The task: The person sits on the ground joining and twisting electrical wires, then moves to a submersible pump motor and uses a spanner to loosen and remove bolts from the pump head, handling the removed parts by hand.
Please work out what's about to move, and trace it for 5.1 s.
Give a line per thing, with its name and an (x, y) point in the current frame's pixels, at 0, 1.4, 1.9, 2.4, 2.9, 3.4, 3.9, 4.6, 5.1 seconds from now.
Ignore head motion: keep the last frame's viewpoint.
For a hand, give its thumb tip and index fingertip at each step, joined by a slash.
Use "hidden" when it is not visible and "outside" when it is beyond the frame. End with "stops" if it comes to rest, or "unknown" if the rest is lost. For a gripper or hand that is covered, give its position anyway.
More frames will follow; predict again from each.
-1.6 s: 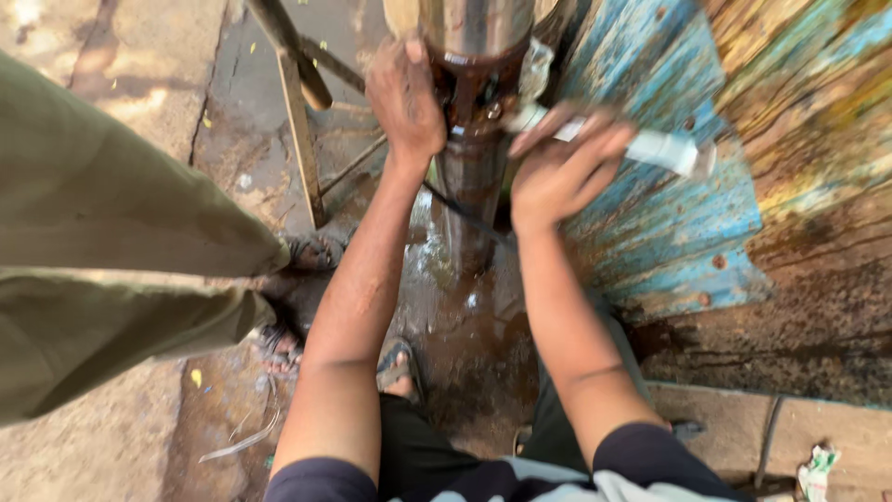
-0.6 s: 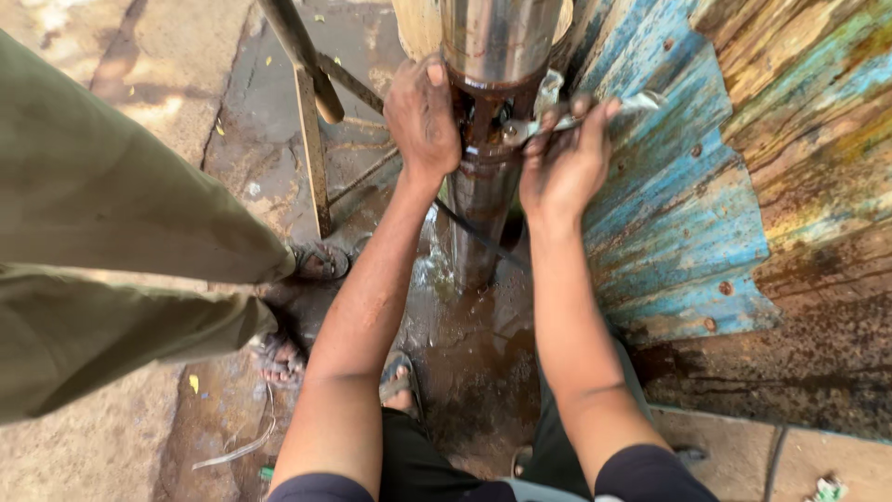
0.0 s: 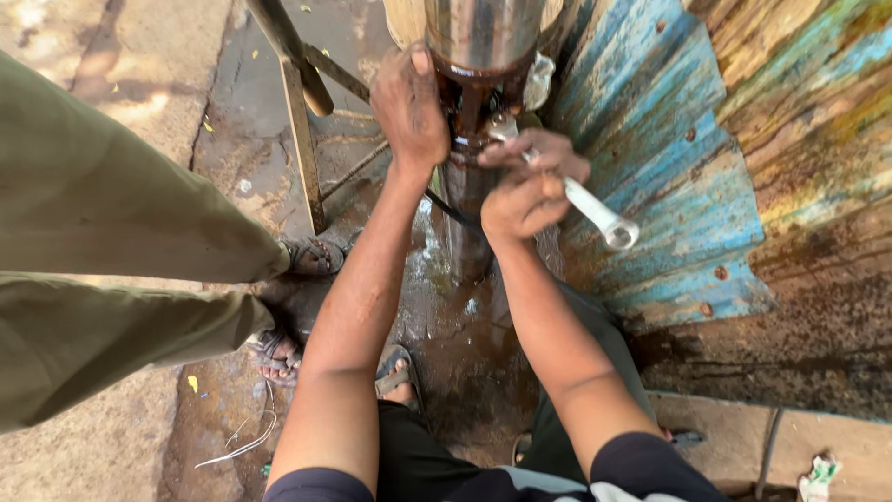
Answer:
silver combination spanner: (563, 184) (569, 105) (520, 126) (524, 161) (554, 105) (525, 105) (664, 136) (558, 200) (603, 156)
left hand: (417, 61)/(432, 73) (417, 63)/(434, 74) (397, 64)/(422, 67) (371, 57)/(392, 66) (378, 80)/(419, 108) (360, 49)/(385, 79) (453, 114)/(428, 130) (489, 106)/(449, 65) (490, 107)/(445, 55)
right hand: (586, 170)/(566, 146) (496, 123)/(509, 109) (496, 127)/(492, 111) (497, 126)/(496, 112) (497, 122)/(501, 107) (498, 121)/(511, 113) (597, 117)/(567, 127) (537, 180)/(532, 164) (613, 155)/(584, 141)

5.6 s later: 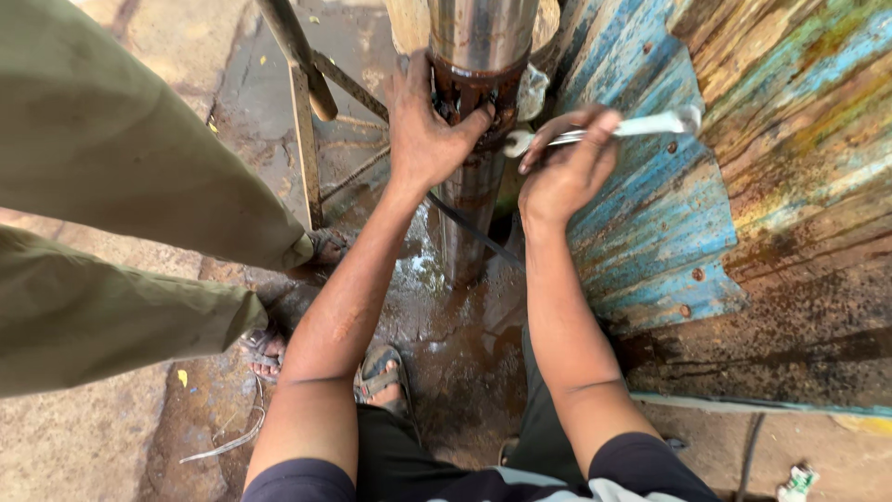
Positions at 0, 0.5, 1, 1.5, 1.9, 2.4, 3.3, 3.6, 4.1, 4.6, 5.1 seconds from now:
silver combination spanner: (602, 131) (545, 100) (577, 132) (545, 105) (551, 99) (552, 104) (538, 100) (538, 100) (545, 103) (556, 105) (516, 106)
left hand: (483, 112)/(443, 65) (410, 65)/(419, 55) (410, 109)/(458, 155) (415, 115)/(430, 117) (426, 115)/(447, 122) (429, 112)/(444, 118) (425, 115)/(435, 131) (424, 117)/(427, 133) (428, 118)/(436, 130) (434, 126)/(444, 139) (400, 126)/(417, 133)
right hand: (612, 121)/(575, 120) (490, 124)/(500, 116) (499, 137)/(499, 117) (535, 101)/(511, 119) (530, 114)/(519, 118) (534, 110)/(523, 116) (525, 109)/(512, 115) (524, 111)/(513, 118) (528, 114)/(518, 120) (535, 113)/(522, 119) (501, 103)/(477, 125)

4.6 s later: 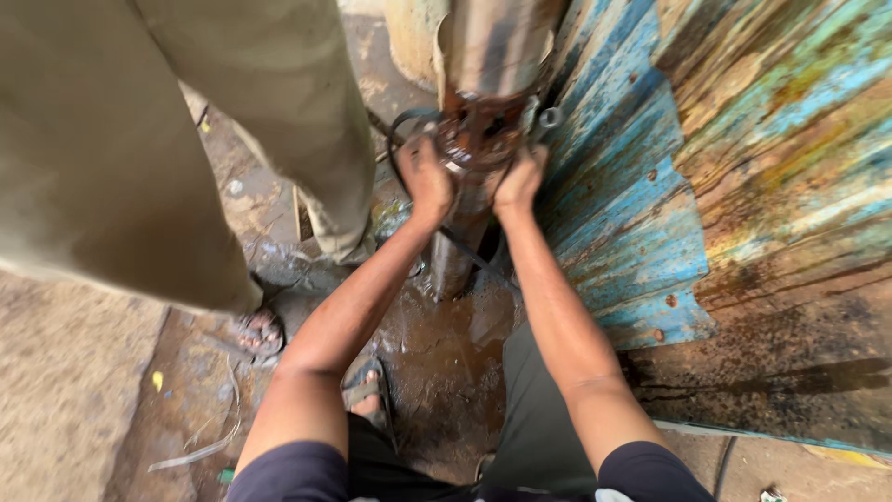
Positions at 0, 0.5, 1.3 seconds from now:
silver combination spanner: (542, 128) (503, 128) (530, 112)
cylindrical steel pump motor: (466, 223) (442, 217) (454, 217)
left hand: (424, 141)/(433, 154) (390, 140)/(406, 148) (409, 124)/(422, 138)
right hand: (522, 134)/(509, 139) (488, 124)/(465, 144) (518, 113)/(499, 119)

